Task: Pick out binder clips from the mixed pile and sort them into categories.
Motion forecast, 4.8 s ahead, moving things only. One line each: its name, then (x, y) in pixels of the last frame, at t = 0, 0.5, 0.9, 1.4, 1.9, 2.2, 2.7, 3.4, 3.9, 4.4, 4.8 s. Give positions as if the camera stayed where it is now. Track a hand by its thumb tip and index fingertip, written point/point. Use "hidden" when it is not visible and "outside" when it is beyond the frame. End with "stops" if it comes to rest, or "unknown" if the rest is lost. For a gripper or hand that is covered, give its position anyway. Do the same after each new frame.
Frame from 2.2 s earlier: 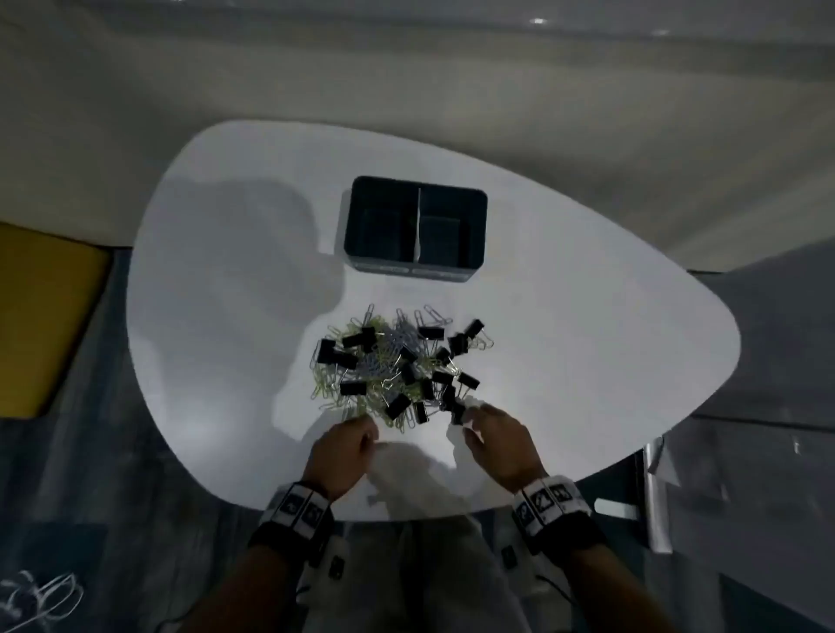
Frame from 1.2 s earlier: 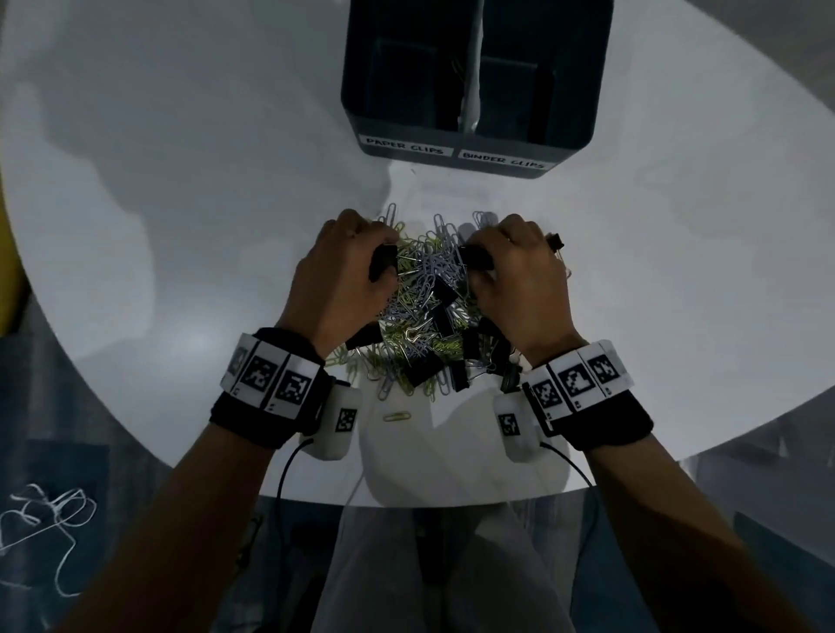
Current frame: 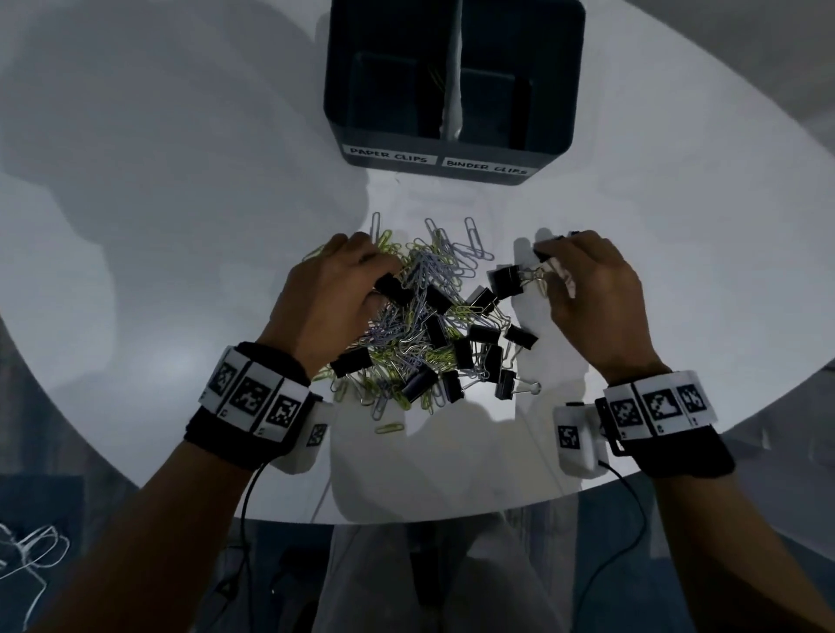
wide black binder clip: (553, 248) (610, 253) stops
black binder clip: (505, 281) (505, 281) (540, 275) (553, 270) (565, 265) (565, 265) (565, 265) (565, 265) (565, 265) (565, 265) hidden
black binder clip: (480, 299) (480, 299) (480, 299) (496, 282) (495, 283) (530, 263) (564, 268) hidden hidden (564, 322) (564, 322)
black binder clip: hidden (480, 298) (480, 298) (480, 298) (480, 298) (480, 298) (480, 298) (480, 290) (467, 267) (467, 268) (480, 260)
wide black binder clip: (390, 287) (312, 262) (257, 268) stops
large black binder clip: (301, 300) (301, 300) (301, 300) (315, 307) (316, 298) (303, 296) (224, 294) (219, 304) (215, 310) stops
black binder clip: (438, 299) (438, 299) (438, 299) (438, 299) (438, 299) (438, 299) (438, 299) (438, 299) (438, 302) (389, 288) (348, 276)
left hand: (377, 303)/(395, 273) (311, 277)/(301, 254) (262, 280)/(237, 253) (325, 315)/(327, 280) (318, 317)/(328, 281) (308, 311)/(310, 288) (245, 291)/(242, 255) (304, 287)/(308, 264) (428, 317)/(435, 285) (416, 309)/(425, 306) (408, 312)/(418, 295)
right hand: (556, 277)/(540, 248) (529, 320)/(530, 282) (533, 315)/(524, 289) (519, 291)/(509, 266) (501, 300)/(489, 269) (525, 278)/(533, 249) (567, 275)/(577, 237) (514, 302)/(510, 295) (499, 283)/(496, 266) (470, 289)/(468, 246) (477, 272)/(490, 249)

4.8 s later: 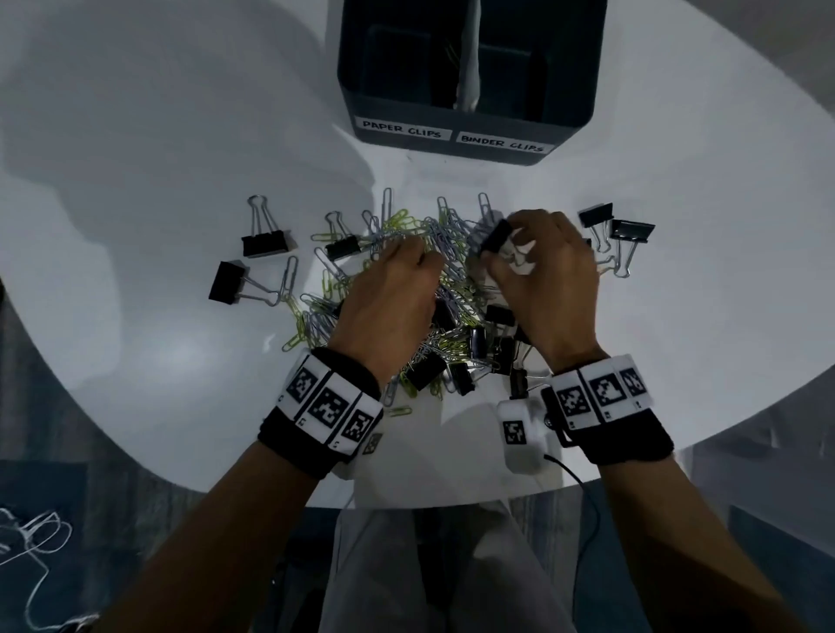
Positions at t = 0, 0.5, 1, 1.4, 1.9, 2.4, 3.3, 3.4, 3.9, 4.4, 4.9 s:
black binder clip: (496, 236) (581, 240) (589, 243) stops
small black binder clip: hidden (488, 247) (487, 250) (491, 265) (549, 246) (556, 245) stops
black binder clip: (342, 247) (342, 247) (342, 247) (353, 250) (353, 241) (273, 221) (285, 201) stops
black binder clip: (364, 255) (297, 233) hidden hidden hidden hidden (281, 280) stops
black binder clip: (351, 311) (351, 311) (351, 311) (351, 311) (351, 311) (351, 311) (229, 284) (208, 275) (214, 284) (219, 292) (219, 292)
black binder clip: (444, 315) (444, 315) (444, 315) (444, 315) (444, 315) (444, 315) (429, 310) (430, 309) (462, 293) (599, 243) (581, 223)
left hand: (418, 293)/(429, 276) (319, 236)/(321, 225) (285, 240)/(278, 224) (358, 259)/(344, 240) (366, 255)/(360, 242) (296, 268)/(288, 240) (259, 291)/(244, 274) (234, 282)/(220, 273) (257, 312)/(258, 307) (338, 316)/(335, 292) (402, 320)/(396, 300)
right hand: (491, 253)/(505, 229) (579, 258)/(595, 227) (495, 269)/(491, 237) (493, 275)/(496, 262) (543, 260)/(547, 240) (529, 282)/(533, 264) (447, 335)/(441, 305) (444, 337)/(426, 299) (466, 311)/(464, 286) (596, 259)/(611, 244) (507, 342)/(504, 304)

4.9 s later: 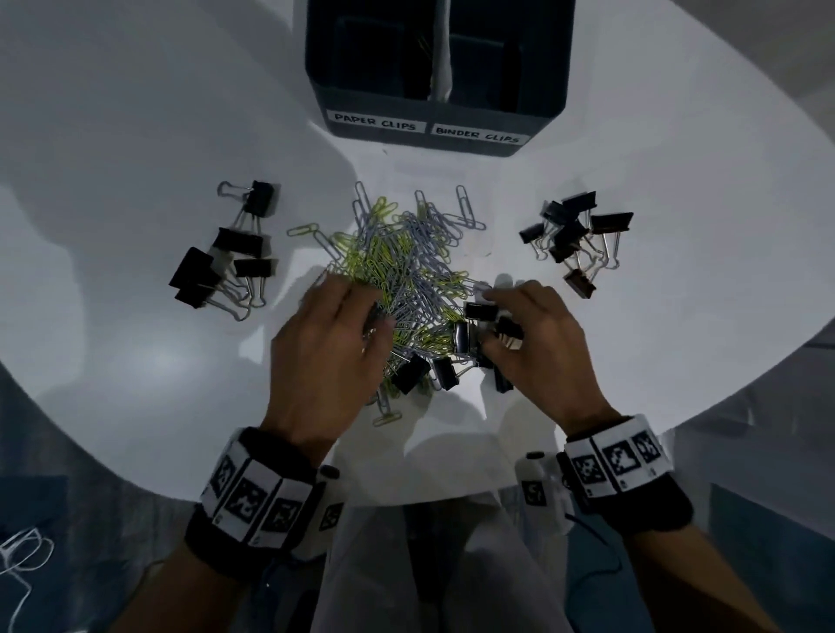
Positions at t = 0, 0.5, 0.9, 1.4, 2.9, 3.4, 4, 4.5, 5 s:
black binder clip: (317, 358) (317, 358) (317, 358) (317, 358) (339, 363) (189, 320) (213, 333) stops
black binder clip: (410, 373) (414, 362) (397, 342) (212, 285) (272, 307) stops
black binder clip: (446, 373) (446, 373) (446, 373) (446, 373) (446, 373) (517, 372) (525, 380) (530, 376) (535, 372)
black binder clip: (480, 311) (481, 290) (569, 229) stops
black binder clip: (510, 328) (510, 328) (510, 328) (510, 328) (579, 297) stops
black binder clip: (484, 346) (484, 346) (484, 346) (484, 346) (497, 343) (526, 326) (523, 336) (546, 326) (539, 331)
black binder clip: (462, 337) (462, 337) (462, 337) (462, 337) (462, 337) (462, 337) (462, 337) (462, 337) (489, 298)
left hand: (383, 316)/(376, 297) (419, 378)/(420, 352) (381, 341)/(387, 291) (213, 307)/(199, 269) (348, 371)/(352, 349) (215, 327)/(205, 302) (402, 351)/(416, 330) (443, 390)/(462, 355) (446, 344)/(471, 334)
right hand: (489, 335)/(485, 296) (477, 307)/(481, 287) (557, 238)/(566, 225) (521, 356)/(509, 329) (508, 364)/(499, 337) (532, 342)/(525, 322) (512, 375)/(525, 337) (531, 353)/(539, 311) (516, 372)/(537, 322)

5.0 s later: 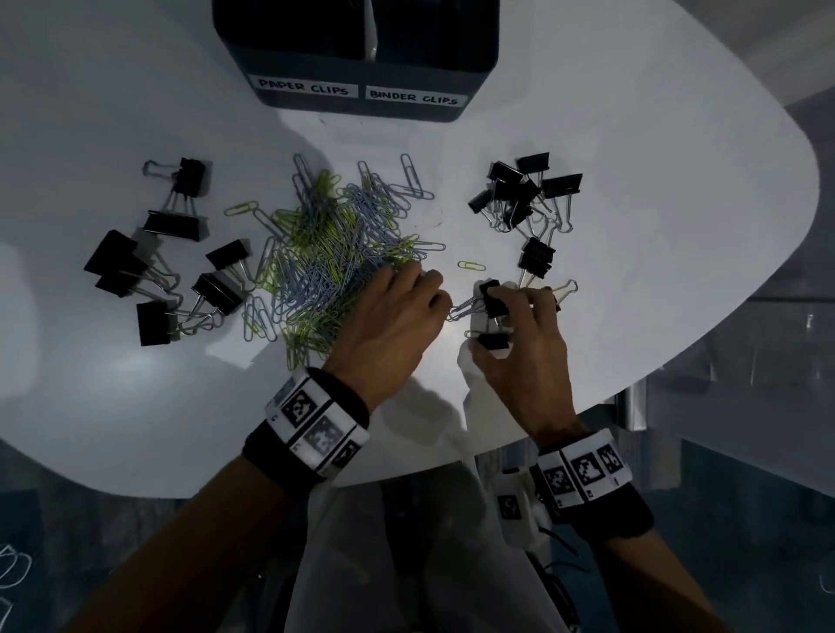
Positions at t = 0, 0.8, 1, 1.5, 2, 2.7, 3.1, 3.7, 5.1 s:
black binder clip: (493, 341) (533, 295) (534, 287) hidden hidden hidden hidden hidden hidden
black binder clip: (493, 299) (475, 278) (475, 278) (480, 289) (527, 301) (543, 263) (545, 271) stops
black binder clip: (439, 266) (478, 205) stops
pile of green and blue paper clips: (329, 258) (329, 258) (329, 258) (329, 258) (329, 258) (329, 258) (329, 258) (329, 258) (345, 265)
left hand: (400, 319)/(426, 307) (466, 226)/(476, 189) (445, 271)/(446, 267) (425, 333)/(430, 327) (449, 316)/(470, 263) (462, 354)/(483, 328) (404, 345)/(410, 307) (332, 405)/(255, 360) (232, 252)/(248, 215)
right hand: (475, 343)/(491, 291) (518, 294)/(535, 257) (518, 283)/(530, 255) (474, 300)/(462, 273) (513, 313)/(513, 301) (558, 253)/(558, 231) (485, 291)/(473, 264) (456, 290)/(476, 245) (366, 372)/(364, 356)

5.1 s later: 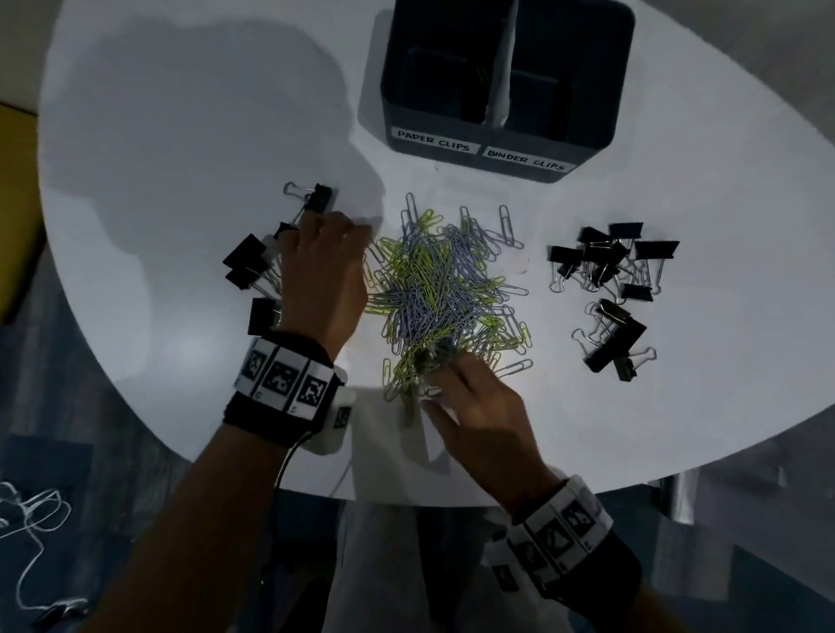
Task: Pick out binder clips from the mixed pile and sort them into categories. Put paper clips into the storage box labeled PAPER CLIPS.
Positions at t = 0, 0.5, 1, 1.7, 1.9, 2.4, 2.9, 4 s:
pile of green and blue paper clips: (437, 295) (445, 293) (449, 284) (457, 298) (455, 288) (450, 290) (459, 293) (465, 288)
left hand: (339, 267)/(359, 237) (397, 291)/(393, 266) (435, 368)/(439, 293) (442, 273)/(450, 224) (432, 341)/(418, 281) (419, 377)/(413, 368) (445, 338)/(446, 248) (453, 66)/(453, 68)
right hand: (434, 397)/(435, 380) (476, 373)/(473, 353) (478, 380)/(476, 335) (483, 284)/(483, 227) (503, 306)/(525, 253) (508, 349)/(498, 299) (482, 333)/(482, 252) (545, 233)/(542, 223)

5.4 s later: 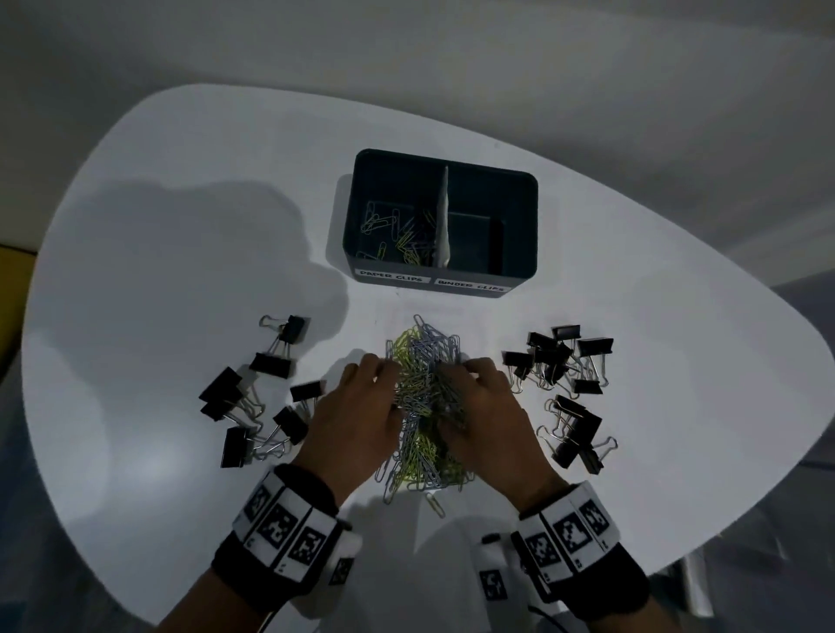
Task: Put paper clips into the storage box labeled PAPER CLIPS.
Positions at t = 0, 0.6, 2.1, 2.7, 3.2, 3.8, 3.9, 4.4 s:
bunch of paper clips: hidden (416, 353) (393, 233) stops
bunch of paper clips: hidden hidden hidden (414, 367) (404, 353) (399, 194) (383, 206) (392, 231)
bunch of paper clips: hidden hidden hidden (442, 369) (454, 367) (449, 240) (430, 195) (401, 233)
left hand: (402, 408)/(401, 365) (382, 372)/(394, 369) (413, 349)/(424, 301) (401, 408)/(424, 351) (391, 354)/(403, 347) (400, 194)/(395, 169) (368, 187)/(371, 172) (366, 412)/(361, 385)
right hand: (439, 422)/(436, 362) (444, 378)/(433, 371) (442, 390)/(464, 337) (444, 418)/(435, 361) (462, 374)/(453, 364) (452, 249)/(450, 232) (435, 198)/(433, 191) (469, 342)/(473, 311)

